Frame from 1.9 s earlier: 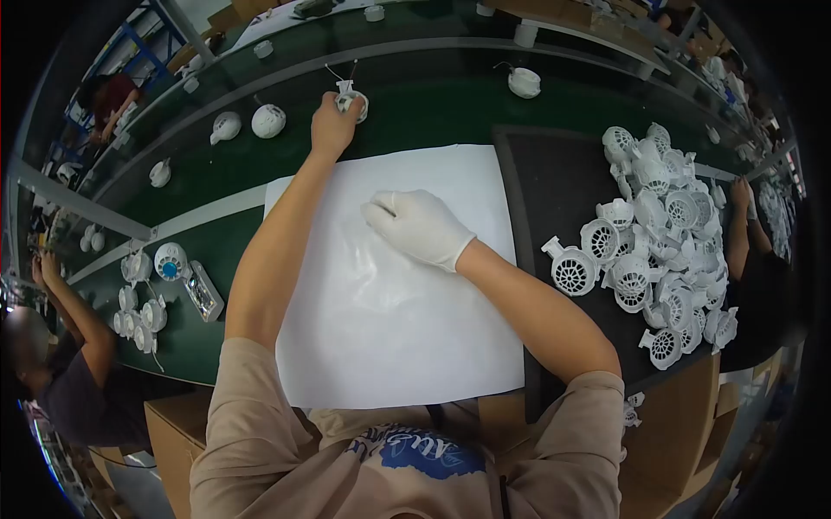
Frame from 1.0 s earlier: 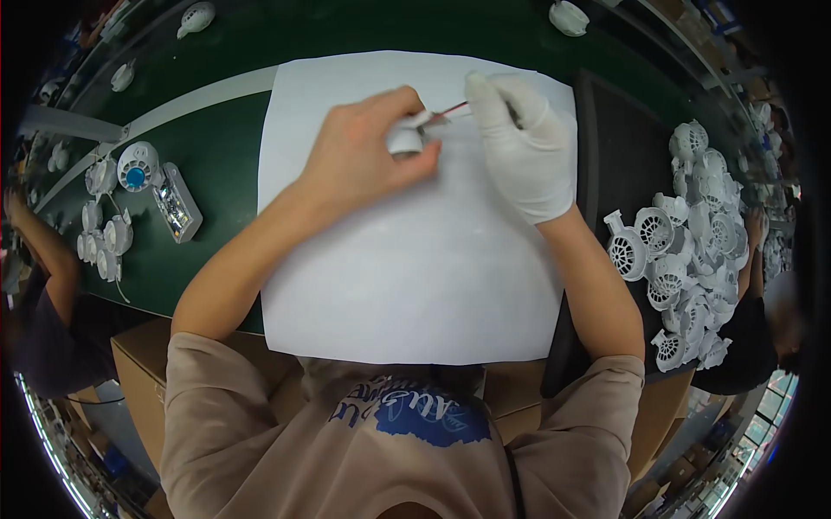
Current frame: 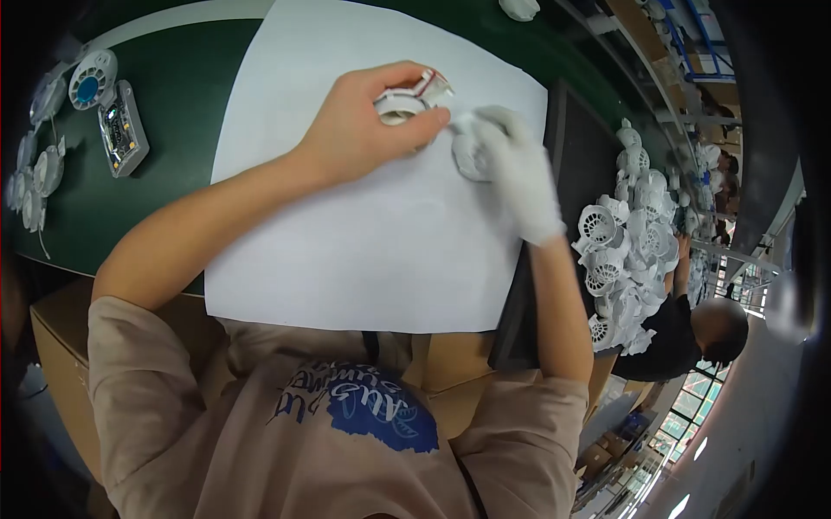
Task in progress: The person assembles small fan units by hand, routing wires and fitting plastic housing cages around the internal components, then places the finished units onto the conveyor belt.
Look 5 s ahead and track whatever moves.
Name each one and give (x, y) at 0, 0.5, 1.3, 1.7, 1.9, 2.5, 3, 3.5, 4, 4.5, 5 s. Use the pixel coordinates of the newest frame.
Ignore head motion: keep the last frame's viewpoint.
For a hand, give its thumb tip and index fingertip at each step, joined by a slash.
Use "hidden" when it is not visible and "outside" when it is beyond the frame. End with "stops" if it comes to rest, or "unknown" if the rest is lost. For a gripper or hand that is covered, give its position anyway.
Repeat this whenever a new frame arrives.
white fan unit with wires: (401, 109) (357, 54) (396, 101) (395, 105) (378, 95) (399, 112) (409, 124) (423, 97) outside stops
white fan unit with wires: (518, 6) (518, 6) (518, 6) (518, 6) (518, 6) (518, 6) (518, 6) (518, 6) (518, 6) outside (356, 60)
white plastic fan cage: (473, 149) (397, 116) (394, 116) (382, 119) (355, 105) (377, 119) (383, 139) (363, 13) outside stops
left hand: (445, 122)/(436, 101) (390, 28)/(389, 27) (402, 46)/(424, 61) (404, 55)/(395, 86) (378, 23)/(375, 38) (403, 58)/(432, 50) (413, 82)/(443, 52) (430, 52)/(445, 34) (431, 43)/(440, 29) outside (450, 61)/(437, 38)
right hand: (483, 135)/(484, 119) (407, 139)/(410, 88) (412, 100)/(432, 66) (408, 108)/(426, 134) (402, 124)/(419, 150) (441, 79)/(417, 94) (418, 95)/(409, 116) (402, 116)/(401, 133) (394, 124)/(396, 139) (398, 105)/(398, 124) (485, 52)/(462, 72)

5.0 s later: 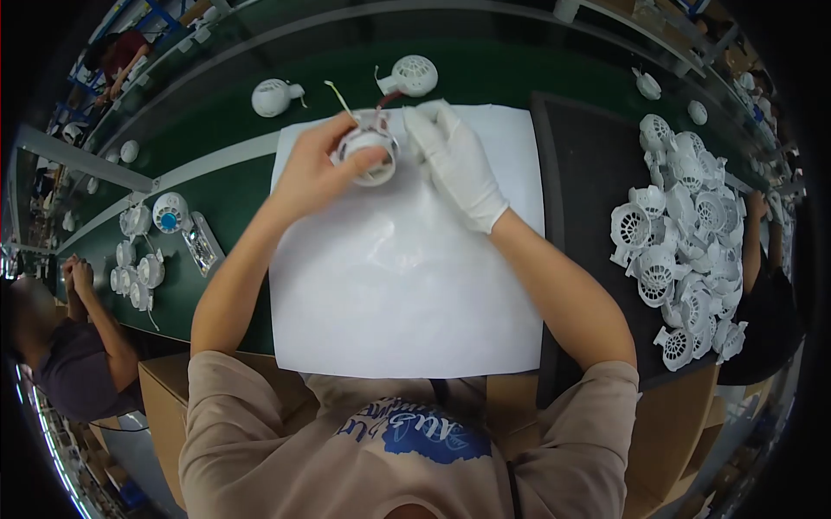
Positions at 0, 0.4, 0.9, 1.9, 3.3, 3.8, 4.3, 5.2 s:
white fan unit with wires: (369, 154) (308, 182) (288, 189) (298, 203) (259, 216) (231, 201) (240, 200) (295, 203)
white plastic fan cage: (630, 227) (630, 227) (630, 227) (630, 227) (453, 199) (387, 183) (363, 213) (372, 221)
left hand: (379, 147)/(373, 130) (383, 179)/(368, 156) (393, 188)/(392, 138) (391, 198)/(375, 177) (377, 176)/(377, 169) (312, 139)/(347, 141) (316, 161)/(376, 156) (358, 182)/(374, 169)
right hand: (404, 123)/(405, 146) (381, 156)/(394, 181) (401, 133)/(387, 158) (380, 145)/(391, 144) (455, 220)/(450, 193) (376, 206)/(372, 158) (360, 216)/(341, 179) (379, 211)/(396, 202)

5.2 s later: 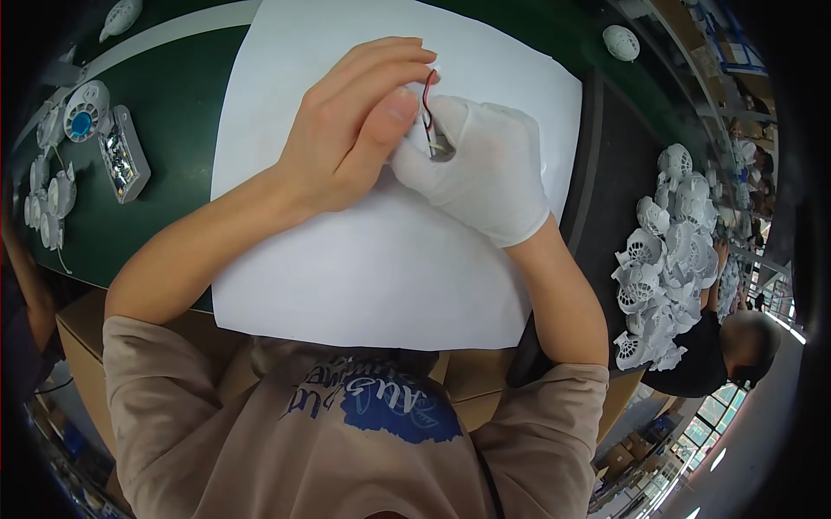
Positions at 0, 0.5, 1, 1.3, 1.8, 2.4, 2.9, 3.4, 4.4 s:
white fan unit with wires: (410, 135) (370, 118) (366, 123) (388, 147) (409, 137) hidden hidden hidden hidden
white fan unit with wires: (675, 96) (675, 96) (675, 96) (675, 96) (675, 96) (675, 96) outside (463, 102) (414, 182)
white plastic fan cage: (396, 153) (339, 140) (322, 147) (346, 157) hidden hidden hidden hidden hidden
left hand: (409, 95)/(424, 81) (373, 44)/(396, 100) (368, 50)/(416, 67) (407, 137)/(457, 54) (430, 86)/(428, 108) outside outside (432, 98)/(422, 59) (446, 206)/(463, 185)
right hand: (406, 139)/(434, 135) (384, 135)/(416, 159) (415, 88)/(409, 109) (428, 82)/(415, 106) (394, 147)/(414, 148) (392, 129)/(407, 147) (461, 62)/(467, 45) (484, 49)/(454, 54) (563, 74)/(569, 62)

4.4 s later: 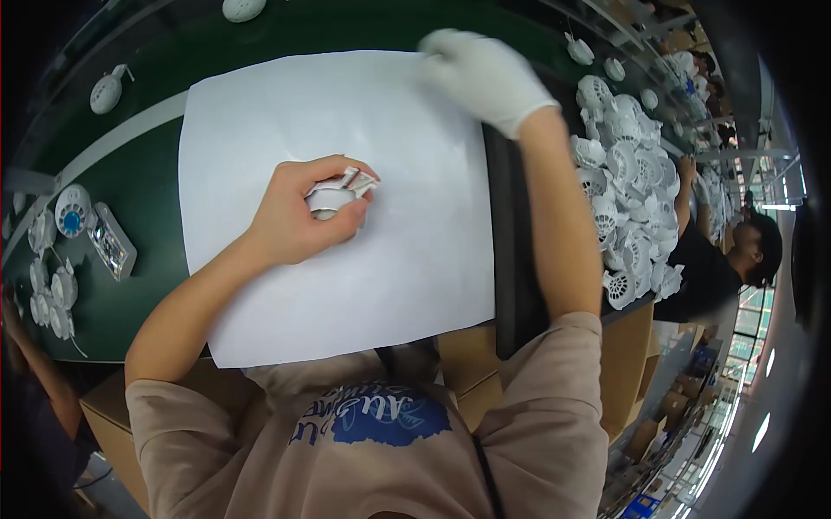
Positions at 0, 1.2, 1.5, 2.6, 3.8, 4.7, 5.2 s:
white fan unit with wires: (334, 200) (278, 128) (304, 158) (306, 149) (319, 172) (294, 174) (312, 186)
white plastic fan cage: (587, 152) (328, 130) (303, 173) (304, 157) (306, 189) (279, 192) (291, 192)
left hand: (356, 207)/(367, 187) (255, 96)/(279, 93) (251, 117)/(309, 112) (253, 109)/(314, 108) (295, 132)/(309, 136) (267, 118)/(312, 138) (303, 158)/(330, 106)
right hand: (429, 62)/(438, 50) (316, 162)/(307, 116) (294, 186)/(277, 139) (302, 189)/(292, 121) (317, 160)/(340, 159) (305, 179)/(333, 189) (314, 132)/(311, 152)

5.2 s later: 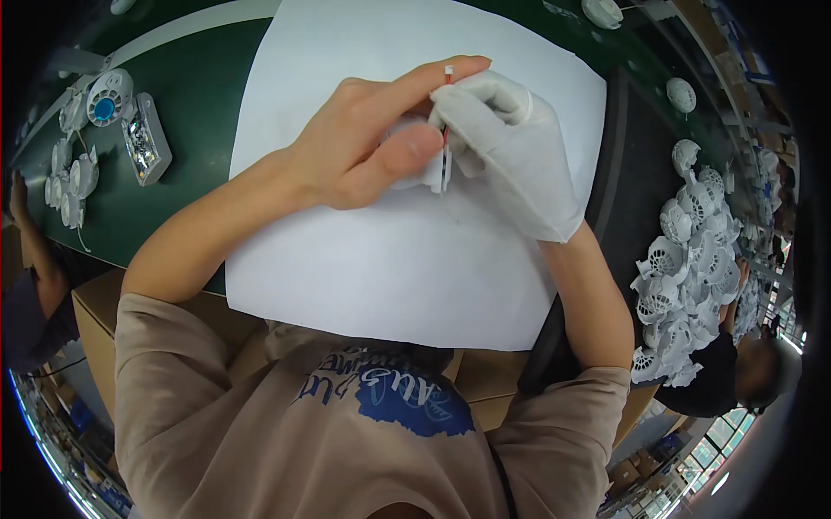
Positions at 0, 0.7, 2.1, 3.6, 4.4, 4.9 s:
white fan unit with wires: (415, 153) (412, 97) hidden hidden hidden hidden
white fan unit with wires: (655, 54) (655, 54) (410, 82) (430, 124) (432, 183) (411, 109)
white plastic fan cage: hidden (688, 159) (688, 159) (688, 159) (690, 147) (695, 78)
left hand: (430, 122)/(479, 72) (422, 38)/(425, 58) (436, 98)/(441, 59) (463, 142)/(470, 83) (455, 210)/(478, 184) (457, 133)/(463, 99)
right hand: (449, 94)/(433, 114) (419, 118)/(430, 135) (524, 43)/(494, 48) (517, 49)/(508, 50) (690, 175)/(687, 144) (686, 90)/(685, 68)

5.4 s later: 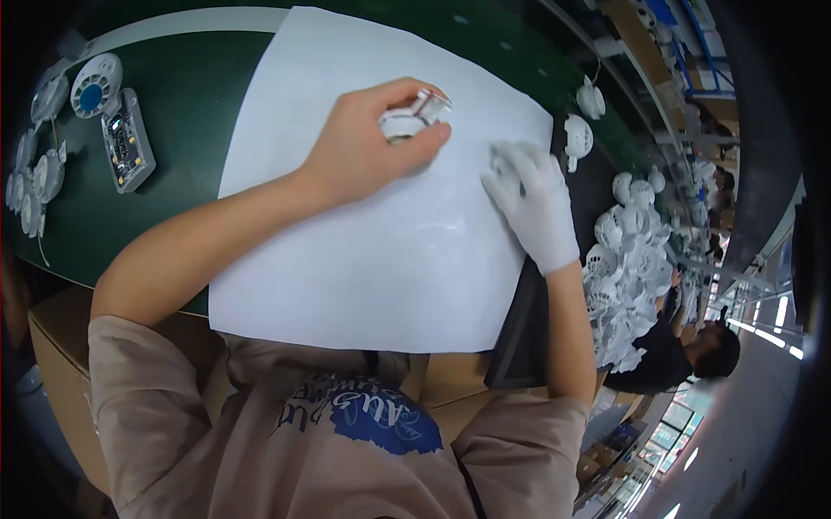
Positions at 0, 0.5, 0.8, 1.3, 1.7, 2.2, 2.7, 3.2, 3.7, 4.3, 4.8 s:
white fan unit with wires: (406, 126) (396, 120) (393, 113) (401, 133) (399, 140) (392, 136) (391, 145) (400, 173) (397, 149) outside outside
white fan unit with wires: (591, 99) (591, 99) (591, 99) (591, 99) (591, 99) (591, 99) (591, 99) (591, 99) (591, 99) outside (432, 118)
white plastic fan cage: (504, 163) (473, 130) (457, 127) (398, 150) (397, 159) (389, 156) (379, 164) (391, 190) (353, 33) outside outside
left hand: (442, 134)/(437, 114) (396, 68)/(423, 88) (370, 43)/(415, 77) (358, 57)/(440, 86) (415, 87)/(430, 80) (419, 86)/(417, 116) (411, 79)/(421, 124) (437, 143)/(465, 97) (450, 122)/(429, 135) outside (419, 134)/(427, 81)
right hand: (500, 178)/(507, 150) (463, 136)/(481, 103) (451, 138)/(467, 98) (390, 172)/(400, 128) (418, 143)/(441, 131) (413, 152)/(434, 179) (429, 139)/(428, 158) (433, 131)/(427, 161) (409, 158)/(420, 158) (448, 118)/(439, 130) (457, 109)/(442, 120)

